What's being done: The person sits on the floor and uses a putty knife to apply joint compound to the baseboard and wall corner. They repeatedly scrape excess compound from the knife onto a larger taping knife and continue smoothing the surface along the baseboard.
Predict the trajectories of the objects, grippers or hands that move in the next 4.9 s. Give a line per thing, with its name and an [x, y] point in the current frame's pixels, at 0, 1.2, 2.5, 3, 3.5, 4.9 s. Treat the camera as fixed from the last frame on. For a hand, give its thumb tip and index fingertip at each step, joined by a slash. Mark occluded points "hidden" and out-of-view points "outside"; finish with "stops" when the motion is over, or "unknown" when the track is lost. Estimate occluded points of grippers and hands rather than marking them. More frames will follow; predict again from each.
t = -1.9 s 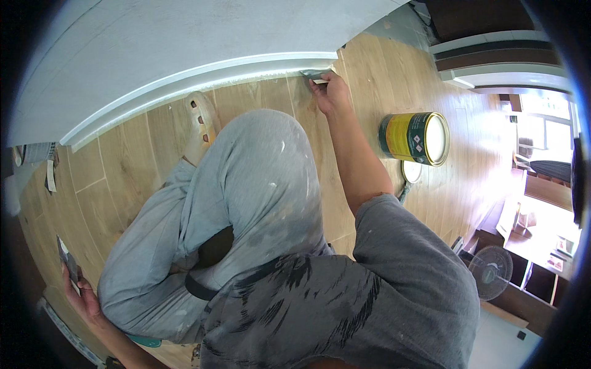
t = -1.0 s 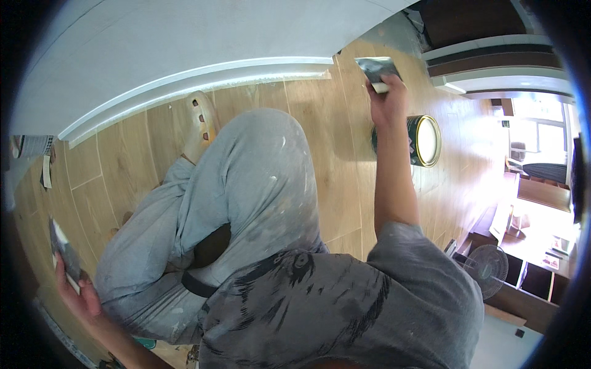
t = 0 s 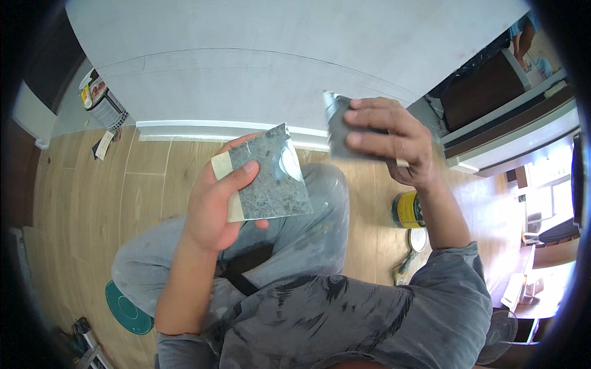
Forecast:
dark steel putty scraper with cream grip: [356, 129] [341, 160] [341, 160] [331, 153] [340, 142] [333, 140]
mottled steel taping knife with cream grip: [263, 177] [119, 201] [122, 201] stops
left hand: [253, 164]/[264, 141] [111, 202]/[116, 196] stops
right hand: [360, 160]/[345, 145] [344, 161]/[342, 159] [347, 159]/[345, 155] [334, 151]/[332, 151] [344, 139]/[341, 139] [337, 137]/[334, 137]

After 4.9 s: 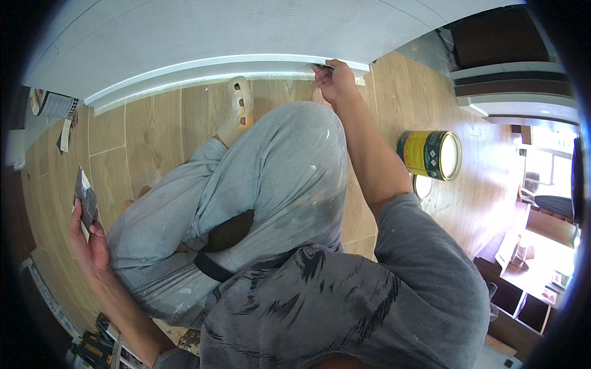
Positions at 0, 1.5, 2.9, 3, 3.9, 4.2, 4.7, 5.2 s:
dark steel putty scraper with cream grip: [323, 66] [311, 63] [277, 45] [258, 72] outside hidden [288, 83] [292, 89]
mottled steel taping knife with cream grip: [86, 201] [80, 200] [148, 164] [144, 182] hidden hidden [45, 271] [52, 280]
left hand: [78, 207]/[81, 198] [71, 206]/[78, 194] [129, 145]/[151, 94] [124, 159]/[144, 103] unknown
right hand: [328, 62]/[324, 62] [304, 68]/[318, 64] [315, 81]/[235, 98] [310, 96]/[222, 132] outside unknown

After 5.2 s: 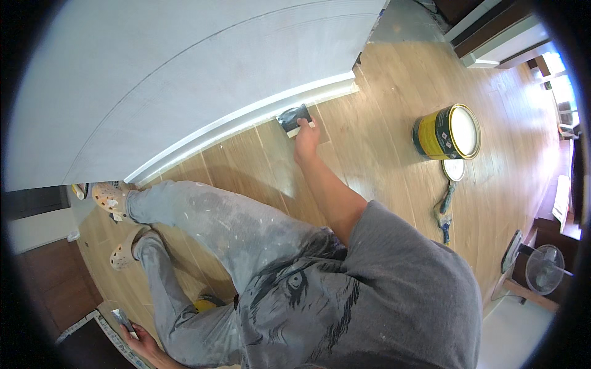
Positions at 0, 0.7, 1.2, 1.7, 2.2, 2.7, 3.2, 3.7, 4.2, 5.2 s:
dark steel putty scraper with cream grip: [295, 120] [292, 105] [278, 113] [294, 112] [289, 106] [285, 121] [280, 111] [272, 111] [290, 111] [127, 257]
mottled steel taping knife with cream grip: [123, 321] [125, 323] [123, 320] [124, 321] [124, 321] [124, 321] [125, 322] [125, 322] [125, 322] [124, 270]
left hand: [122, 327]/[122, 321] [124, 329]/[123, 321] [122, 326]/[121, 318] [122, 326]/[122, 318] [122, 326]/[121, 319] [124, 326]/[123, 319] [123, 327]/[123, 319] [123, 327]/[123, 319] [123, 327]/[123, 319] [112, 287]/[105, 260]
right hand: [299, 120]/[301, 113] [287, 104]/[293, 100] [275, 119]/[291, 109] [294, 113]/[295, 109] [278, 108]/[295, 101] [282, 123]/[290, 114] [278, 110]/[286, 106] [266, 113]/[281, 109] [286, 110]/[291, 103] [146, 267]/[99, 253]

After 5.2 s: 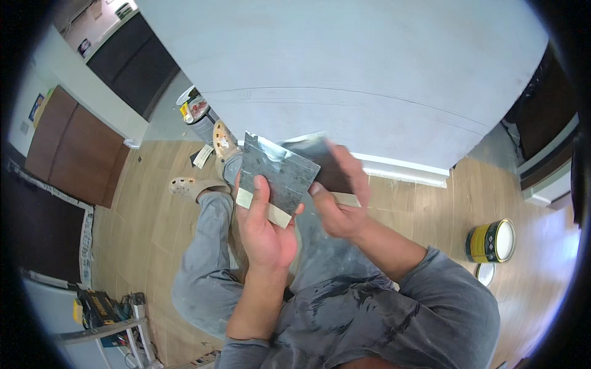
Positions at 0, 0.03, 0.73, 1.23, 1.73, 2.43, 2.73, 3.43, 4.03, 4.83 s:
dark steel putty scraper with cream grip: [323, 166] [315, 167] [293, 179] [297, 138] [274, 174] [298, 193] [280, 223] [373, 185] [375, 177] [372, 166]
mottled steel taping knife with cream grip: [275, 178] [273, 179] [244, 205] [241, 213] [240, 207] [230, 215] [252, 224] [158, 222] [152, 229] [154, 232]
left hand: [252, 179]/[254, 160] [251, 178]/[251, 157] [246, 220]/[223, 196] [236, 224]/[223, 207] [240, 209]/[230, 194] [242, 221]/[226, 206] [258, 237]/[265, 230] [158, 230]/[154, 215] [151, 237]/[146, 227] [154, 237]/[151, 227]
right hand: [313, 187]/[315, 144] [308, 188]/[302, 146] [294, 180]/[287, 150] [303, 139]/[303, 111] [274, 190]/[271, 159] [303, 181]/[292, 174] [285, 211]/[267, 198] [379, 187]/[381, 181] [381, 177]/[381, 174] [363, 168]/[381, 166]

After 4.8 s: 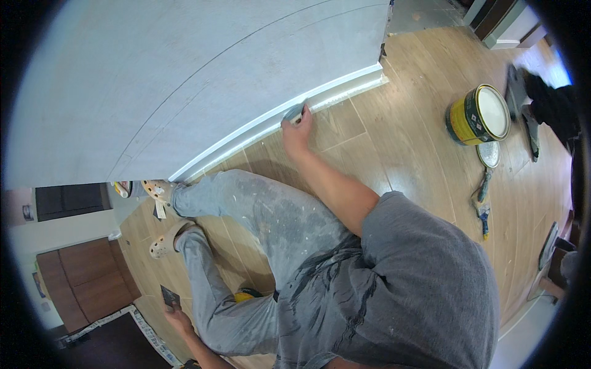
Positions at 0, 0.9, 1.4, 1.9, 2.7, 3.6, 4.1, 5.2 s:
dark steel putty scraper with cream grip: [295, 113] [308, 109] [300, 120] [311, 114] [301, 124] [298, 120] [301, 114] [310, 115]
right hand: [286, 122]/[304, 105] [299, 109]/[302, 105] [295, 124]/[308, 111] [310, 113]/[310, 111] [301, 123]/[302, 117] [296, 120]/[301, 115] [297, 114]/[301, 110] [310, 112]/[309, 108]

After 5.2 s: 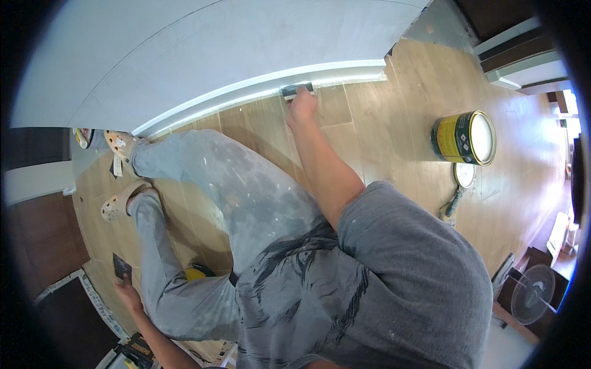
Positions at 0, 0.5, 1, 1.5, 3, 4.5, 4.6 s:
dark steel putty scraper with cream grip: [297, 91] [351, 68] [169, 151] [135, 256] [137, 254] [125, 236] [128, 241]
mottled steel taping knife with cream grip: [122, 269] [113, 262] [153, 235] [143, 279] [128, 288] [138, 273] [138, 275]
left hand: [125, 275]/[121, 274] [116, 269]/[114, 266] [143, 250]/[143, 235] [136, 286]/[129, 264] [132, 302]/[120, 287] [134, 281]/[130, 264] [133, 281]/[130, 265]
right hand: [298, 88]/[298, 84] [356, 70]/[356, 60] [179, 168]/[172, 106] [157, 239]/[133, 280] [129, 253]/[117, 231] [134, 255]/[121, 227] [136, 257]/[122, 231]

